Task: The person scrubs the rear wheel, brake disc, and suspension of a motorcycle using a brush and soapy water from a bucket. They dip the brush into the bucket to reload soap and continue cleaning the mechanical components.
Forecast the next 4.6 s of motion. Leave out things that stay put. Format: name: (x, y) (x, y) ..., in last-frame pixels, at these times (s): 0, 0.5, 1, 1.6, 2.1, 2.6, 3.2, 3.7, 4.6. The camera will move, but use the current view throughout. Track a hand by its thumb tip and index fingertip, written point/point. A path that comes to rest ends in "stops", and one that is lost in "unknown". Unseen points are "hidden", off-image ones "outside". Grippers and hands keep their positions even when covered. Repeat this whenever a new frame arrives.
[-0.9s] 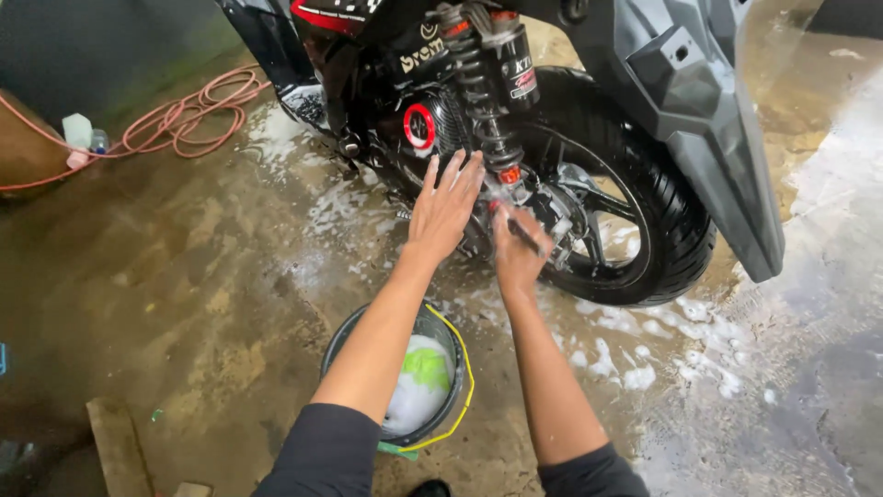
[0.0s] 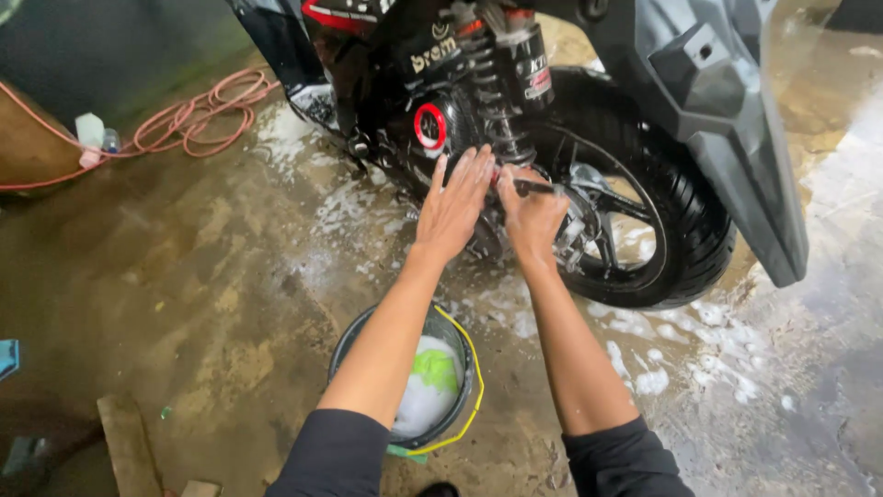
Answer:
black-handled detailing brush with red collar: (526, 185) (532, 198) (513, 237) (527, 271) (529, 227) (523, 223) (524, 235) (523, 232) (550, 206)
left hand: (475, 207)/(491, 162) (472, 225)/(493, 160) (463, 213)/(493, 166) (470, 211)/(490, 170) (467, 203)/(493, 166) (478, 205)/(491, 169) (489, 220)/(497, 170) stops
right hand: (503, 177)/(509, 175) (510, 188)/(513, 188) (500, 221)/(501, 218) (521, 262)/(527, 267) (514, 209)/(515, 203) (507, 217)/(513, 211) (517, 217)/(512, 205) (513, 208)/(515, 211) (529, 191)/(528, 187)

